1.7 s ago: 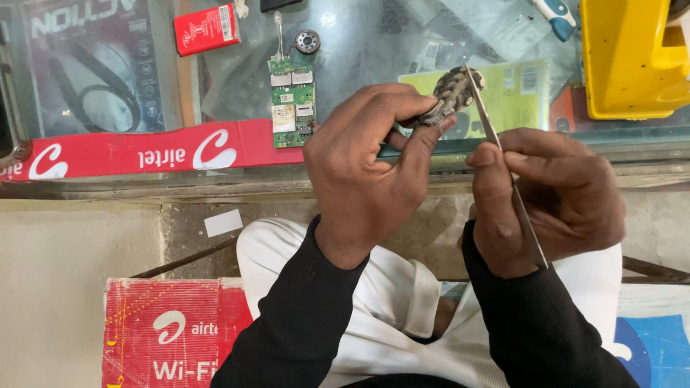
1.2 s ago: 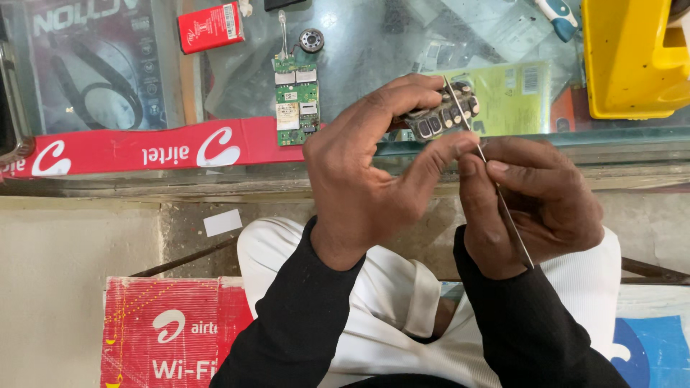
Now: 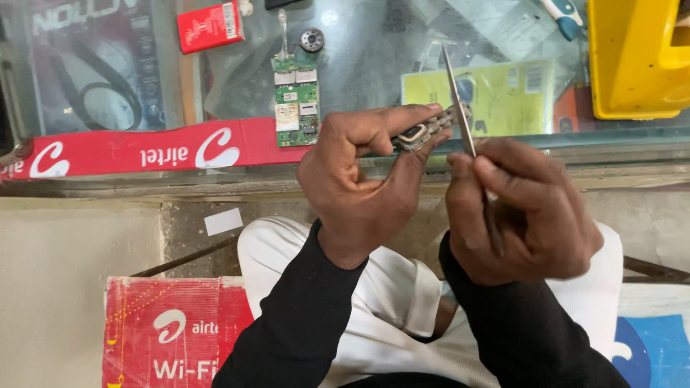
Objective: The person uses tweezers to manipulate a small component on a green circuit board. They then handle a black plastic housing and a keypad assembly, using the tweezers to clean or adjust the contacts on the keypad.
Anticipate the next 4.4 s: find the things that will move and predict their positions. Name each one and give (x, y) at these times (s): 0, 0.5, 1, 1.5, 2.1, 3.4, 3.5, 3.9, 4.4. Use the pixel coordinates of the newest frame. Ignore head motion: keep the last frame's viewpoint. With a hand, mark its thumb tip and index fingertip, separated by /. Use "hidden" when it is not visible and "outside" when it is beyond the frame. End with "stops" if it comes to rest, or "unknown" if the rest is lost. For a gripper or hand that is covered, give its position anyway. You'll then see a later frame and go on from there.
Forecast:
metal tweezers: (471, 149) (449, 166) (472, 142) (451, 157) (465, 152) (469, 161) (468, 178) (452, 187) (571, 98)
left hand: (430, 133)/(391, 139) (419, 137)/(400, 143) (417, 138)/(399, 138) (426, 131)/(380, 143) (421, 140)/(385, 142) (417, 136)/(393, 144) (415, 139)/(399, 147) (417, 136)/(402, 137) (427, 132)/(432, 130)
right hand: (468, 151)/(485, 168) (455, 157)/(472, 176) (452, 159)/(468, 176) (453, 159)/(471, 172) (467, 158)/(484, 168) (467, 164)/(486, 175) (461, 170)/(485, 184) (456, 179)/(485, 186) (471, 124)/(500, 142)

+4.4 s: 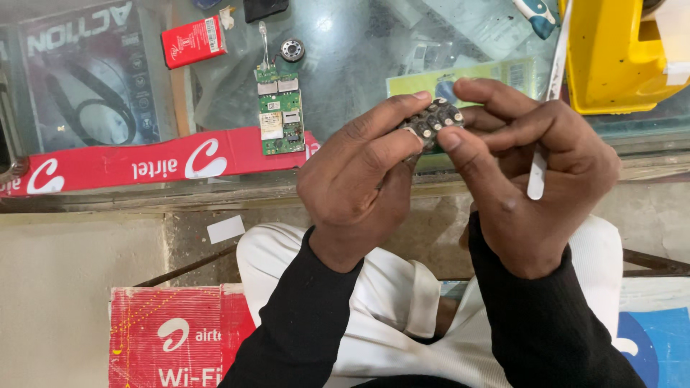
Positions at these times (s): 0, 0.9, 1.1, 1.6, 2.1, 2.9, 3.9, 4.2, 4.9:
black phone keypad: (431, 123) (435, 120) (435, 120) (429, 117) (433, 121) (425, 126) (437, 133) stops
metal tweezers: (553, 95) (621, 174) (571, 128) (487, 137) (442, 132) (435, 143) (489, 132) (481, 141) (466, 150)
left hand: (414, 134)/(417, 132) (415, 133)/(429, 103) (424, 128)/(437, 100) (417, 119)/(435, 97) (423, 129)/(431, 105) (402, 140)/(417, 110) (405, 133)/(434, 117) (410, 134)/(433, 119) (403, 138)/(427, 119)
right hand: (456, 124)/(487, 140) (540, 202)/(580, 184) (476, 176)/(508, 148) (496, 174)/(492, 137) (447, 161)/(444, 141) (450, 164)/(443, 149) (494, 173)/(508, 128) (494, 171)/(496, 138) (479, 179)/(481, 149)

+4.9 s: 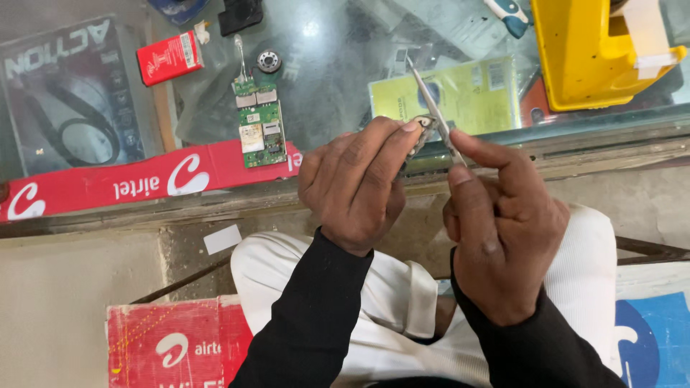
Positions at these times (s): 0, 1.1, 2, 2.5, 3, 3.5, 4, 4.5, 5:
black phone keypad: (420, 136) (422, 134) (421, 132) (396, 130) (390, 106) (400, 110) (396, 91) (407, 106) (402, 113)
metal tweezers: (453, 149) (459, 132) (473, 114) (431, 122) (411, 86) (418, 78) (443, 51) (437, 82) (443, 97)
left hand: (388, 141)/(411, 121) (398, 136)/(416, 120) (389, 134)/(414, 113) (388, 131)/(398, 107) (405, 116)/(394, 80) (431, 116)/(405, 64) (434, 105)/(418, 52) (438, 114)/(432, 86) (436, 119)/(428, 93)
right hand: (468, 177)/(467, 148) (464, 150)/(462, 121) (476, 136)/(477, 106) (463, 106)/(428, 90) (433, 87)/(433, 77) (442, 86)/(446, 72) (460, 66)/(467, 46) (452, 87)/(461, 72) (455, 94)/(466, 85)

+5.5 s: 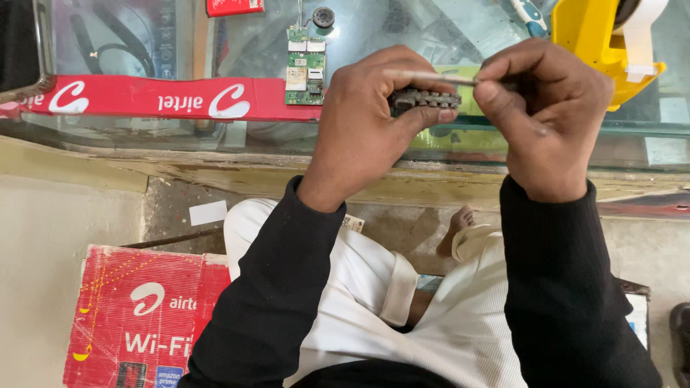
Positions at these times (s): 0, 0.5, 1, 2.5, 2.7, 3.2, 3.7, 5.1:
black phone keypad: (424, 100) (428, 97) (426, 94) (437, 106) (433, 95) (433, 89) (439, 100) (436, 106)
metal tweezers: (461, 81) (466, 72) (452, 73) (475, 95) (460, 86) (461, 80) (458, 93) (459, 109)
left hand: (454, 116)/(451, 89) (461, 114)/(450, 82) (442, 114)/(433, 79) (454, 126)/(442, 110) (456, 117)/(440, 102) (452, 100)/(440, 84) (447, 108)/(433, 104) (446, 117)/(433, 104)
right hand: (474, 84)/(486, 80) (478, 77)/(491, 70) (468, 79)/(483, 73) (487, 93)/(496, 94) (482, 85)/(494, 85) (484, 89)/(492, 86) (482, 101)/(481, 92) (477, 102)/(486, 107)

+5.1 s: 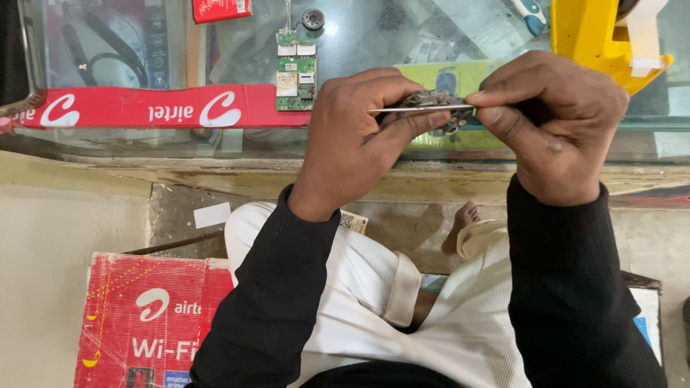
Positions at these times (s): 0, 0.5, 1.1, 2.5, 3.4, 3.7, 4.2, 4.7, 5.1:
black phone keypad: (433, 105) (440, 89) (444, 91) (432, 90) (440, 51) (429, 40) (426, 54) (423, 74) (424, 78)
metal tweezers: (458, 107) (459, 101) (470, 69) (458, 74) (504, 22) (495, 27) (481, 38) (464, 55) (463, 61)
left hand: (444, 116)/(431, 103) (444, 110)/(429, 105) (449, 105)/(426, 107) (439, 97)/(440, 75) (421, 66)/(423, 76) (423, 74)/outside (440, 100)/(436, 72) (446, 100)/(438, 50) (443, 102)/(442, 49)
right hand: (477, 99)/(486, 103) (481, 93)/(489, 96) (486, 76)/(487, 72) (472, 80)/(469, 74) (521, 38)/(508, 64) (512, 52)/(508, 44) (495, 56)/(496, 53) (482, 70)/(486, 56) (483, 75)/(485, 63)

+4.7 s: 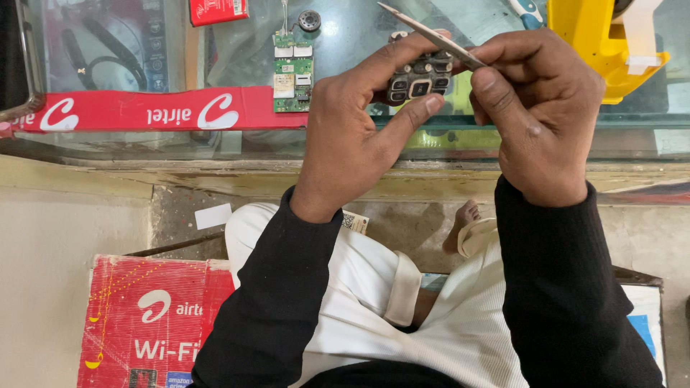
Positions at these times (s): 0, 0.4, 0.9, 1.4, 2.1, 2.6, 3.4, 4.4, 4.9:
black phone keypad: (420, 73) (422, 77) (420, 84) (413, 90) (407, 89) (407, 74) (418, 66) (421, 27) (430, 25)
metal tweezers: (461, 54) (460, 60) (455, 55) (436, 77) (431, 80) (429, 70) (444, 51) (487, 14) (463, 18)
left hand: (444, 99)/(435, 50) (441, 102)/(439, 48) (440, 92)/(441, 58) (437, 97)/(433, 84) (441, 98)/(434, 83) (422, 87)/(424, 61) (424, 85)/(420, 57) (420, 35)/(430, 30) (428, 33)/(437, 18)
right hand: (480, 69)/(484, 55) (480, 73)/(483, 62) (476, 75)/(478, 64) (468, 75)/(478, 67) (461, 87)/(473, 74) (450, 84)/(459, 81) (466, 80)/(471, 71) (477, 45)/(464, 69) (465, 42)/(461, 77)

